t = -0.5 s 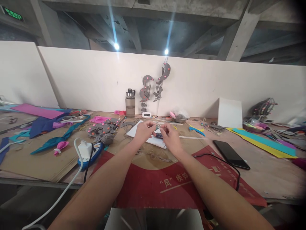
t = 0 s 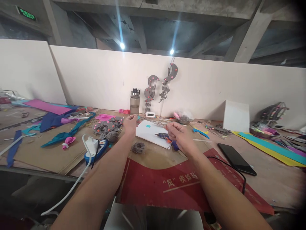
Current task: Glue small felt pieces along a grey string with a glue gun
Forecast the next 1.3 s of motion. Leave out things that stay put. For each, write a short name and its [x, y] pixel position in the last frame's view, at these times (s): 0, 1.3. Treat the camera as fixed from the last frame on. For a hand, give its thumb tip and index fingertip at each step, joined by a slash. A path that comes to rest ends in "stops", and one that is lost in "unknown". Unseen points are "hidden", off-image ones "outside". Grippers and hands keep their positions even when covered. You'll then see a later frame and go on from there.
blue hot glue gun: [166, 137] [171, 131]
grey string: [155, 125] [153, 154]
small teal felt piece: [139, 118] [148, 115]
left hand: [138, 116]/[138, 117] [148, 116]/[146, 116]
right hand: [168, 125]/[166, 129] [172, 138]/[173, 137]

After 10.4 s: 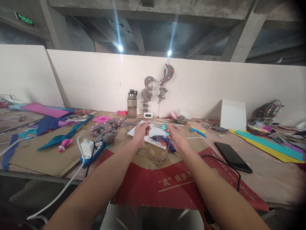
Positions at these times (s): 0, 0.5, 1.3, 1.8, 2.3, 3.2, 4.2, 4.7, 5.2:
blue hot glue gun: [163, 140] [163, 140] [163, 140] [163, 140] [163, 140] [163, 140] [161, 138] [170, 120] [164, 123]
grey string: [160, 155] [160, 156] [160, 157] [159, 155] [158, 156] [154, 123] [146, 134] [153, 137] [153, 138]
small teal felt piece: [164, 127] [164, 127] [162, 128] [162, 128] [158, 126] [140, 116] [139, 115] [143, 118] [147, 120]
left hand: [151, 124]/[151, 124] [156, 124]/[153, 125] [158, 123]/[161, 126] [163, 127]/[162, 126] [158, 125]/[157, 125] [139, 115]/[139, 115] [138, 114]/[138, 114] [142, 116]/[142, 117] [147, 119]/[146, 120]
right hand: [166, 125]/[168, 129] [165, 125]/[168, 129] [165, 126]/[166, 129] [164, 127]/[164, 129] [161, 128]/[162, 128] unknown

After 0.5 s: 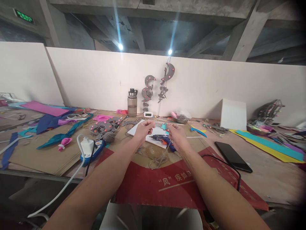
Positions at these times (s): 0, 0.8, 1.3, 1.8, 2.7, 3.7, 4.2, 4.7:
blue hot glue gun: [163, 139] [163, 139] [163, 139] [163, 139] [163, 139] [161, 137] [171, 119] [165, 122]
grey string: [160, 155] [161, 156] [160, 154] [158, 155] [155, 122] [146, 133] [153, 136] [153, 137]
small teal felt piece: [164, 127] [162, 127] [162, 127] [159, 126] [140, 115] [139, 114] [143, 117] [147, 119]
left hand: [156, 123]/[154, 125] [159, 122]/[161, 125] [163, 127]/[163, 126] [158, 124]/[158, 124] [139, 114]/[139, 114] [138, 113]/[138, 113] [143, 115]/[143, 116] [147, 118]/[146, 119]
right hand: [166, 124]/[168, 129] [166, 125]/[166, 129] [165, 126]/[165, 128] [162, 127]/[162, 128] unknown

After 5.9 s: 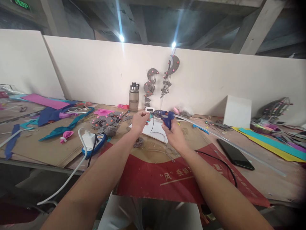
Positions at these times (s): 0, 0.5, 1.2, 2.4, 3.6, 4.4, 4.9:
blue hot glue gun: [167, 118] [167, 118] hidden [168, 133] stops
grey string: [155, 133] [155, 133] [156, 133] [166, 144] stops
small teal felt piece: [151, 116] [151, 116] [149, 115] [161, 120] [166, 126] [164, 125] [163, 124]
left hand: [150, 115]/[150, 115] [150, 115]/[150, 116] [149, 114]/[148, 115] [160, 120]/[160, 119] [166, 126]/[167, 125] [166, 128]/[167, 128] [163, 124]/[162, 124]

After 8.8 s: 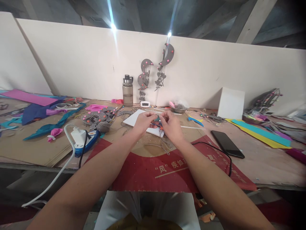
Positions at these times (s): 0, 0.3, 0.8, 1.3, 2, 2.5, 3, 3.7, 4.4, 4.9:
blue hot glue gun: [160, 127] [160, 127] [160, 127] [160, 127] [160, 127] [160, 127] [160, 127] [163, 124] [171, 114] [171, 115]
grey string: [162, 141] [161, 141] [161, 140] [161, 140] [154, 126] [152, 127] [152, 127] [153, 127] [154, 129] [156, 130]
small teal felt piece: [158, 118] [157, 118] [158, 118] [158, 118] [146, 109] [143, 108] [143, 108] [147, 104] [149, 110] [151, 111]
left hand: [159, 116]/[157, 117] [158, 117]/[157, 117] [159, 117]/[157, 118] [160, 117]/[158, 118] [146, 108]/[146, 109] [143, 106]/[143, 108] [143, 105]/[143, 107] [145, 103]/[144, 104] [149, 109]/[147, 111] [151, 110]/[148, 112]
right hand: [162, 117]/[161, 118] [161, 117]/[160, 120] [161, 118]/[160, 122] [161, 118]/[161, 122] [156, 118]/[156, 112] unknown

